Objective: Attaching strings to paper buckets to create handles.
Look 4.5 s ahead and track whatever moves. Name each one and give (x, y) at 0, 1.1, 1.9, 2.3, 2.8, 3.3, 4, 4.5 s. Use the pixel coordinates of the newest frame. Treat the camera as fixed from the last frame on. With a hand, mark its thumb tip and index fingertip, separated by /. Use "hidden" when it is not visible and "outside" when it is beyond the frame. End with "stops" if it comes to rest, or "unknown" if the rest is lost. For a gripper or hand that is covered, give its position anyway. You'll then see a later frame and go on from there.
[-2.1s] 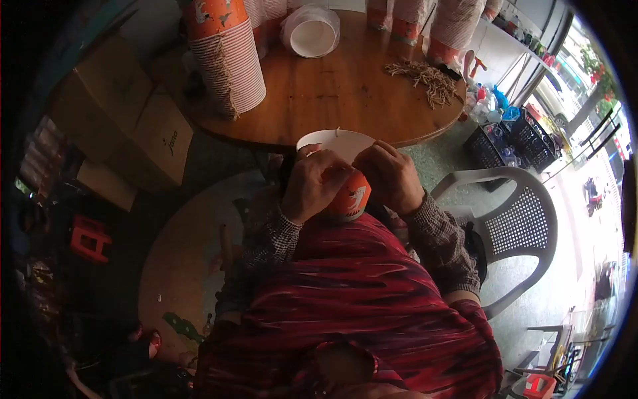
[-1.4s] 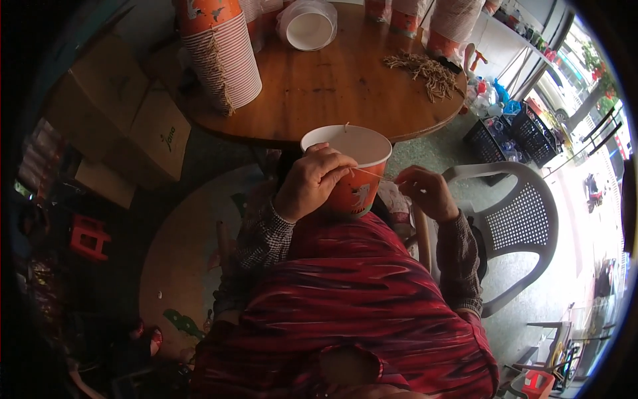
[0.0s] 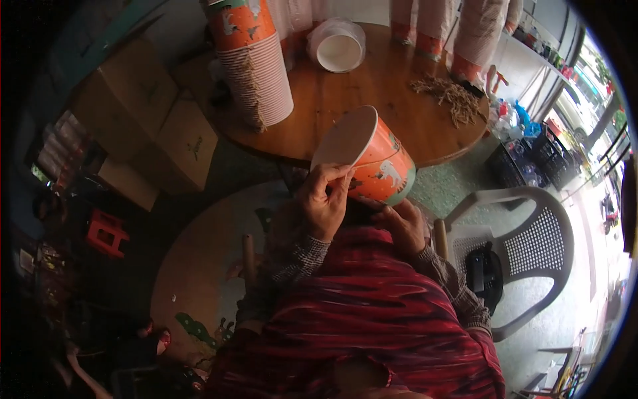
orange Halloween paper bucket: (367, 160) outside (239, 20) stops
left hand: (351, 172)/(346, 168) (386, 215)/(388, 205) (383, 216)/(384, 206) (383, 218)/(383, 208) (383, 215)/(382, 205) (384, 216)/(383, 206) (377, 198)/(376, 191) (346, 122)/(347, 122)
right hand: (389, 206)/(385, 197) outside outside outside outside outside (343, 22)/(342, 21) (359, 49)/(362, 41)

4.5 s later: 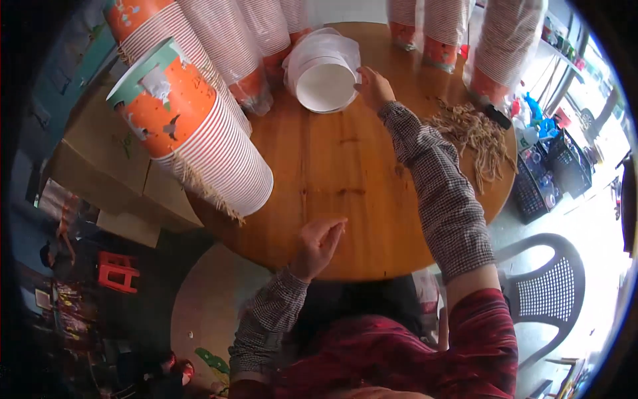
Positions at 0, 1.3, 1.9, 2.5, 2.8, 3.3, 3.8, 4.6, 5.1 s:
orange Halloween paper bucket: (326, 86) (332, 96) (335, 131) stops
piece of tan twine: hidden hidden hidden (379, 167) (379, 171) (394, 164) (378, 198) (380, 190) (380, 192)
left hand: (341, 226)/(343, 221) (309, 118)/(302, 115) (303, 142)/(285, 128) (364, 142)/(374, 152) (378, 163)/(381, 178) (367, 176)/(364, 197) (374, 167)/(373, 185) (350, 147)/(362, 175) (357, 157)/(358, 168)
right hand: (356, 83)/(360, 70) (363, 100)/(362, 82) (464, 142)/(466, 142) (391, 153)/(391, 160) (391, 161)/(390, 162) (451, 123)/(454, 123) (372, 162)/(364, 168) (380, 164)/(380, 165) (383, 163)/(383, 165)

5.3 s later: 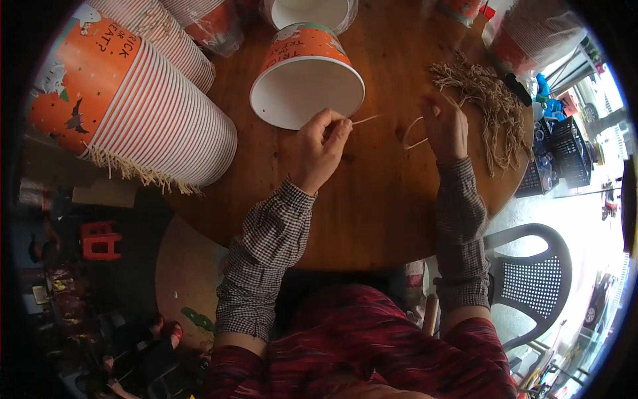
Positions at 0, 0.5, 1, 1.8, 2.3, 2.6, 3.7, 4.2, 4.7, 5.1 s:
orange Halloween paper bucket: (307, 78) (307, 78) (307, 78) (307, 78) (307, 78) (307, 78) (307, 78) (295, 79) (307, 66) (326, 72)
piece of tan twine: (407, 133) (406, 114) (409, 111) (409, 110) (409, 111) (409, 110) (408, 110) (416, 109) (337, 116) (362, 120)
left hand: (349, 119)/(344, 127) (355, 127)/(349, 133) (341, 110)/(350, 136) (351, 126)/(347, 129) (353, 127)/(348, 129) (352, 128)/(347, 127) (345, 127)/(343, 125) (347, 116)/(337, 97) (311, 113)/(305, 100) (310, 121)/(307, 114)
right hand: (415, 103)/(415, 102) (361, 136)/(363, 131) (363, 132)/(364, 131) (366, 132)/(369, 128) (368, 127)/(371, 127) (366, 128)/(369, 130) (366, 130)/(368, 130) (366, 98)/(363, 98) (342, 116)/(340, 115) (388, 86)/(384, 85)

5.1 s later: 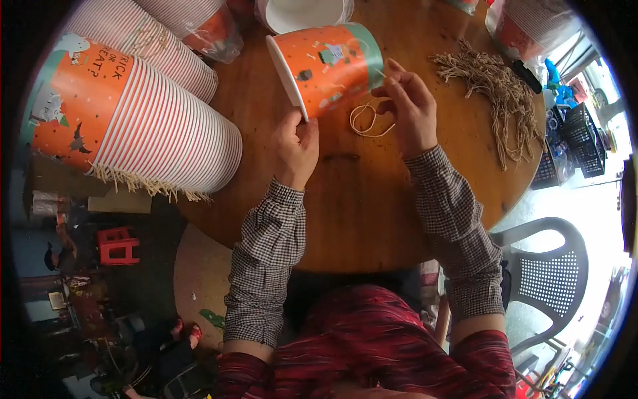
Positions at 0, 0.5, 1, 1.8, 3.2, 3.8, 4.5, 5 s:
orange Halloween paper bucket: (324, 70) (313, 72) (307, 68) (305, 70) (281, 83) (276, 72) (299, 78) (291, 80)
piece of tan twine: (367, 118) (363, 116) (330, 110) (333, 116) (350, 94) (348, 94) (372, 120) (370, 121)
left hand: (315, 120)/(311, 114) (300, 111)/(301, 99) (318, 113)/(309, 101) (330, 119)/(322, 103) (336, 107)/(329, 73) (335, 95)/(334, 88) (354, 104)/(354, 105) (348, 99)/(348, 98)
right hand: (391, 81)/(387, 79) (375, 84)/(371, 83) (339, 115)/(343, 111) (338, 114)/(340, 106) (350, 101)/(343, 97) (364, 104)/(363, 103) (380, 95)/(379, 90) (372, 103)/(373, 97)

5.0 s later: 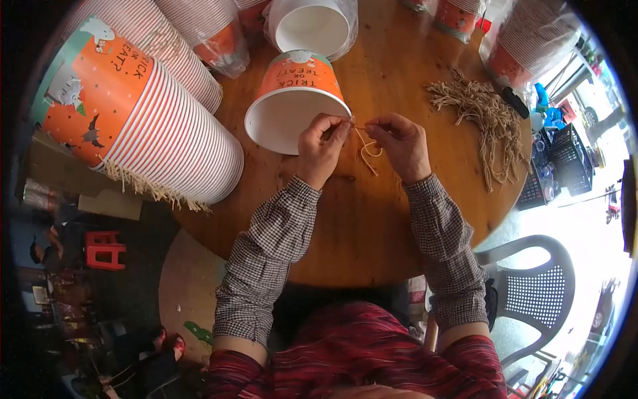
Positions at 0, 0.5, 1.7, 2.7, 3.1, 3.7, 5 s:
left hand: (349, 124)/(348, 123) (350, 125)/(349, 125) (360, 135)/(364, 135) (348, 127)/(352, 128) (352, 128)/(350, 127) (353, 135)/(353, 128) (345, 127)/(352, 127)
right hand: (370, 128)/(370, 123) (370, 128)/(369, 125) (369, 135)/(369, 128) (360, 138)/(364, 134) stops

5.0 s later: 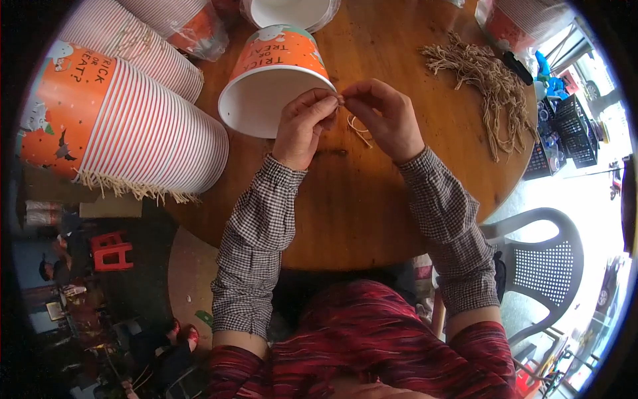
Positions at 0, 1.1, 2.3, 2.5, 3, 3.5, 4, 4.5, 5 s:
orange Halloween paper bucket: (277, 82) (275, 83) (282, 82) (284, 82) (287, 82) (295, 82) (284, 87) (284, 121) (356, 360)
piece of tan twine: (355, 126) (351, 122) (357, 122) (356, 121) (356, 122) (359, 119) (358, 117) (359, 167) (418, 315)
left hand: (330, 98)/(338, 96) (338, 99)/(343, 101) (337, 103)/(341, 99) (339, 104)/(341, 101) (340, 102)/(342, 101) (349, 110)/(349, 106) (341, 117)/(337, 93) (349, 180)/(353, 172) (330, 310)/(331, 286)
right hand: (349, 104)/(348, 93) (354, 106)/(356, 98) (356, 100)/(359, 98) (358, 99)/(361, 100) (364, 96)/(365, 100) (370, 91)/(375, 90) (367, 94)/(371, 93) (366, 192)/(369, 187) (412, 298)/(412, 282)

